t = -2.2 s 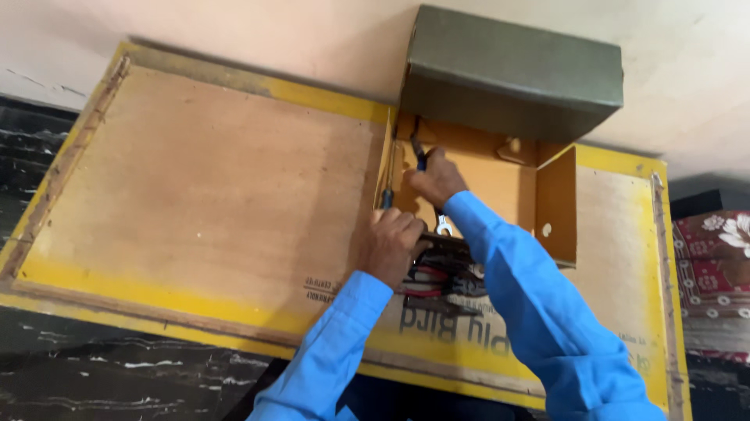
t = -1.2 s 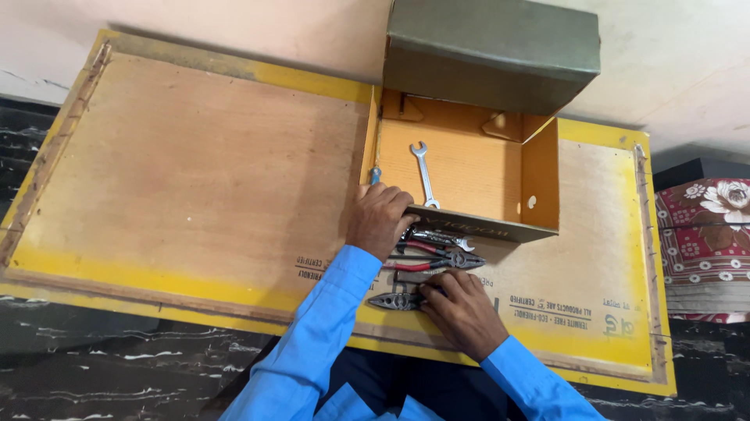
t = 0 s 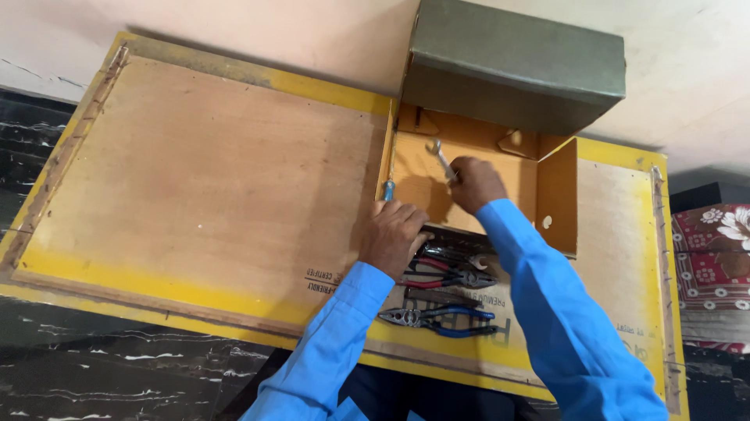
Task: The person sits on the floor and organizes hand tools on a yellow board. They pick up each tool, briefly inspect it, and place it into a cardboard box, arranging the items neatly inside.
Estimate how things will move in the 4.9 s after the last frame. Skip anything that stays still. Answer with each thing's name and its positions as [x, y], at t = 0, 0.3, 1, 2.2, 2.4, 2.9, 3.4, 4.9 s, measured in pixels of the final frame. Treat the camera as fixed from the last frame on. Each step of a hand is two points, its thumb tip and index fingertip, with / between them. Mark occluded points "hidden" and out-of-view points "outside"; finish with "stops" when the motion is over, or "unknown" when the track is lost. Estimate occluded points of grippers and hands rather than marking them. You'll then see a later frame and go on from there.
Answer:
silver open-ended wrench: [448, 170] [497, 210] [441, 288] stops
blue-handled screwdriver: [389, 181] [389, 181] [389, 181] [472, 154] [537, 183] [430, 267] [442, 260] [442, 260]
left hand: [428, 239]/[424, 222] [429, 239]/[424, 225] [429, 239]/[424, 226] [429, 238]/[426, 224] [431, 238]/[426, 225] [430, 239]/[425, 226] [430, 239]/[426, 225] [409, 236]/[411, 221]
right hand: [452, 183]/[451, 177] [507, 232]/[504, 228] [486, 257]/[486, 249] [467, 167]/[480, 158] [535, 201]/[545, 170] [449, 283]/[435, 257] [484, 188]/[483, 168] [492, 315]/[486, 300]

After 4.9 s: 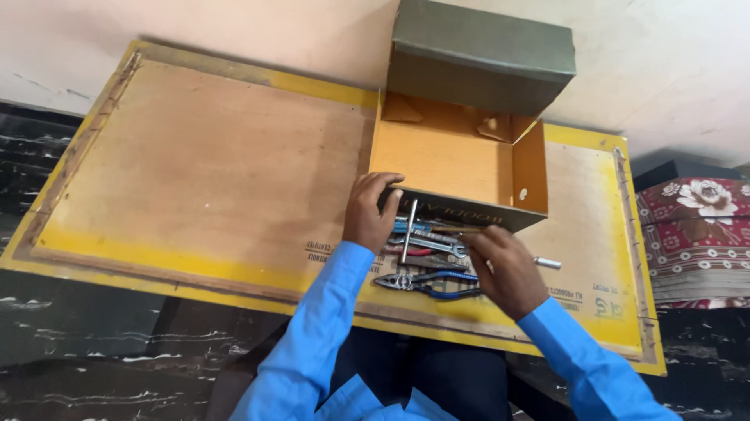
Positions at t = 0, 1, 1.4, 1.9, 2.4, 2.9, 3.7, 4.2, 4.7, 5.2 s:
blue-handled screwdriver: [427, 228] [430, 225] [432, 228] [431, 242] [431, 245] [425, 261] hidden hidden hidden [400, 242]
T-handle socket wrench: [466, 247] [428, 237] [431, 236] [434, 235] [434, 239] [426, 245] [419, 256] [412, 251] [405, 244] [406, 256]
rusty flat metal file: [431, 263] hidden hidden hidden hidden hidden hidden hidden hidden [415, 219]
left hand: [396, 193]/[398, 179] [415, 299]/[423, 237] [407, 295]/[424, 224] [411, 294]/[427, 230] [414, 288]/[423, 235] [415, 285]/[418, 237] [407, 285]/[411, 237] [409, 274]/[412, 236] [401, 274]/[419, 226] [397, 270]/[356, 207]
right hand: [470, 251]/[464, 239] [432, 311]/[445, 219] [433, 310]/[453, 220] [435, 309]/[454, 242] [438, 299]/[452, 243] [436, 292]/[445, 242] [431, 299]/[446, 261] [432, 286]/[439, 257] [430, 266]/[441, 226] [426, 274]/[455, 218]

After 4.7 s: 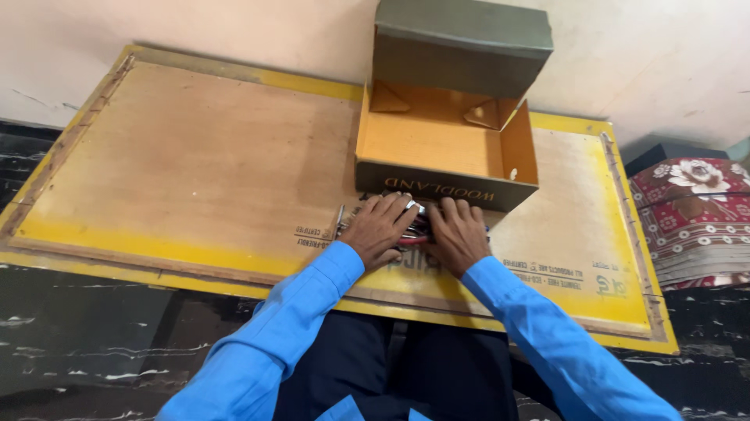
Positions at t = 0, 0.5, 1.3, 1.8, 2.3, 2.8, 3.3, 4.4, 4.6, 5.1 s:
blue-handled pliers: hidden hidden [449, 217] [441, 211] hidden hidden hidden [445, 210] [445, 210] [431, 207]
silver open-ended wrench: hidden [418, 219] hidden hidden hidden hidden hidden [393, 235] stops
T-handle socket wrench: [398, 228] [400, 240] [416, 248] [416, 247] [410, 246] hidden hidden [382, 222] [383, 221] [386, 217]
red-handled pliers: [414, 240] [414, 226] [406, 222] [406, 223] [416, 225] [413, 230] [409, 234] [411, 236] [411, 236] [411, 229]
rusty flat metal file: hidden [407, 202] [415, 202] [411, 197] hidden hidden hidden [391, 202] stops
left hand: [396, 258]/[411, 207] [391, 253]/[349, 192] [365, 213]/[339, 195] [372, 211]/[361, 195] [407, 256]/[416, 207] [393, 247]/[405, 209] [398, 242]/[402, 214] [366, 267]/[342, 222] [360, 255]/[344, 201] [362, 244]/[357, 200]
right hand: [424, 249]/[433, 208] [421, 256]/[445, 198] [495, 225]/[510, 216] [470, 229]/[481, 219] [420, 257]/[437, 192] [422, 260]/[432, 210] [420, 245]/[423, 208] [457, 260]/[475, 214] [472, 253]/[482, 221] [442, 248]/[451, 207]

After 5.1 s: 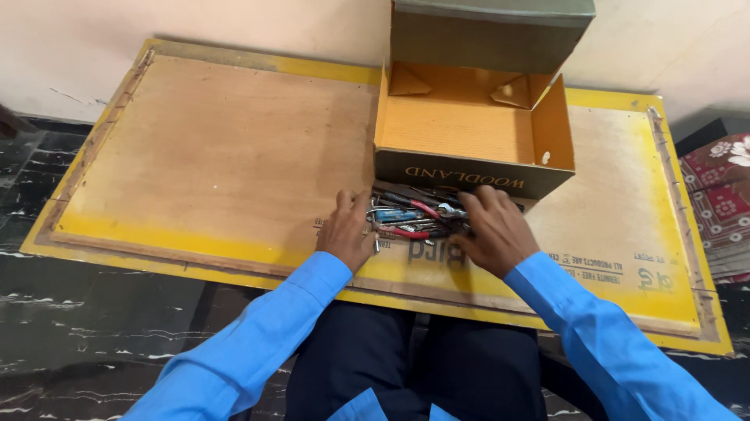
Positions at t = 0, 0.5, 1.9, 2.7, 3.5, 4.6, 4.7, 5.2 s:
blue-handled pliers: [445, 199] hidden [459, 204] [443, 198] [434, 198] [434, 198] [424, 198] [426, 198]
blue-handled screwdriver: [410, 215] hidden [419, 197] [419, 197] hidden hidden hidden hidden
red-handled pliers: [424, 222] [418, 229] [431, 226] [431, 226] [428, 232] [441, 199] stops
rusty flat metal file: [405, 192] hidden [382, 192] [385, 197] [366, 203] stops
silver open-ended wrench: hidden hidden [387, 224] [387, 224] [489, 227] [461, 248] stops
left hand: [374, 239]/[367, 194] [397, 243]/[418, 197] [365, 261]/[345, 202] [376, 237]/[364, 189] [378, 232]/[387, 193] [376, 231]/[379, 172] [375, 227]/[380, 170] [381, 233]/[381, 176]
right hand: [458, 242]/[467, 198] [437, 253]/[448, 199] [472, 232]/[497, 193] [497, 221]/[474, 200] [447, 244]/[443, 234] [473, 213]/[459, 188] [475, 214]/[461, 193] [457, 223]/[457, 190]

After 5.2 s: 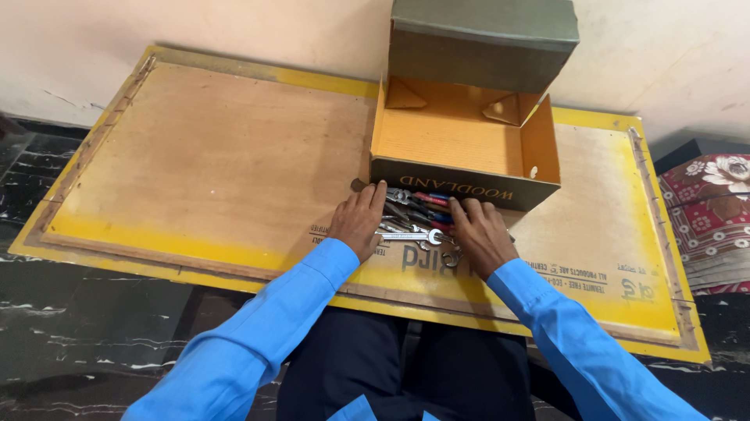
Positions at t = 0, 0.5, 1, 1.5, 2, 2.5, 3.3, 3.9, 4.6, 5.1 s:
silver open-ended wrench: [408, 236] [408, 236] [408, 236] [408, 236] [408, 236] [412, 228] [413, 224] [413, 222] hidden hidden
red-handled pliers: [436, 209] [432, 212] [405, 202] [422, 207] [422, 207] [418, 205] [413, 227] [420, 220] [423, 223] [415, 232]
rusty flat metal file: [384, 201] [384, 201] [384, 201] [384, 201] [384, 201] [364, 178] [359, 191] [358, 183] stops
silver open-ended wrench: [454, 255] [461, 253] [470, 250] [467, 249] [464, 250] [480, 233] [466, 248] [466, 248] [466, 248] [482, 239]
left hand: [379, 238]/[381, 181] [379, 240]/[380, 185] [376, 238]/[368, 171] [393, 234]/[406, 209] [392, 237]/[403, 206] [393, 240]/[408, 187] [390, 244]/[399, 205] [399, 241]/[401, 196] [401, 221]/[408, 203] [402, 258]/[401, 206]
right hand: [454, 229]/[454, 197] [437, 246]/[451, 205] [427, 220]/[416, 193] [471, 259]/[466, 238] [472, 246]/[467, 211] [410, 253]/[433, 194] [422, 256]/[427, 221] [423, 241]/[437, 193] [425, 245]/[431, 212] [417, 242]/[432, 191]

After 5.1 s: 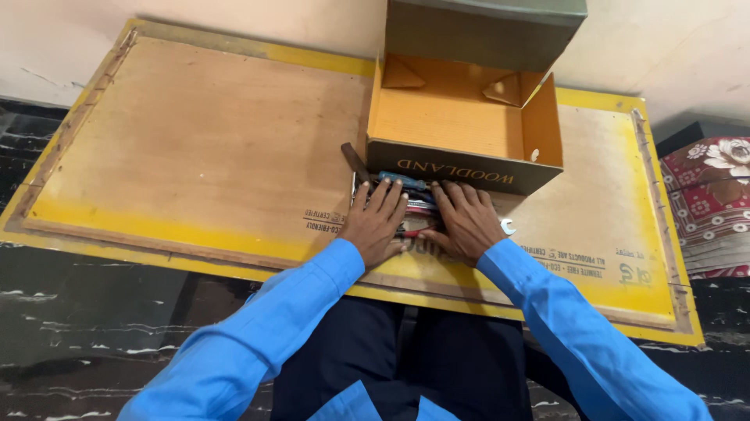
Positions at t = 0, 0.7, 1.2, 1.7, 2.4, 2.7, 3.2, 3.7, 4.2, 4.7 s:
T-handle socket wrench: [404, 202] [404, 212] [404, 212] [404, 212] [404, 212] [404, 212] [404, 212] [406, 214] [408, 217] [420, 208]
red-handled pliers: [417, 222] [436, 224] [416, 223] [416, 223] [416, 223] [416, 223] [416, 223] [416, 223] [421, 230] [421, 229]
rusty flat metal file: [357, 166] [367, 172] [367, 172] [365, 175] [368, 190] [371, 185] [341, 164] [417, 209] [422, 217] [423, 214]
silver open-ended wrench: [490, 233] [480, 235] [445, 241] [445, 241] [445, 241] [445, 241] [445, 241] [445, 241] hidden hidden
left hand: [404, 249]/[404, 195] [404, 238]/[410, 211] [364, 214]/[359, 186] [358, 175]/[337, 157] [366, 169]/[346, 158] [367, 167]/[343, 158] [323, 151]/[311, 150] [405, 204]/[396, 189] [414, 251]/[416, 184] [405, 242]/[411, 195]
right hand: [419, 233]/[436, 181] [458, 245]/[468, 235] [453, 226]/[457, 194] [447, 226]/[445, 193] [446, 231]/[446, 195] [446, 236]/[450, 195] [452, 230]/[452, 191] [449, 218]/[448, 186] [434, 249]/[443, 186] [436, 254]/[444, 189]

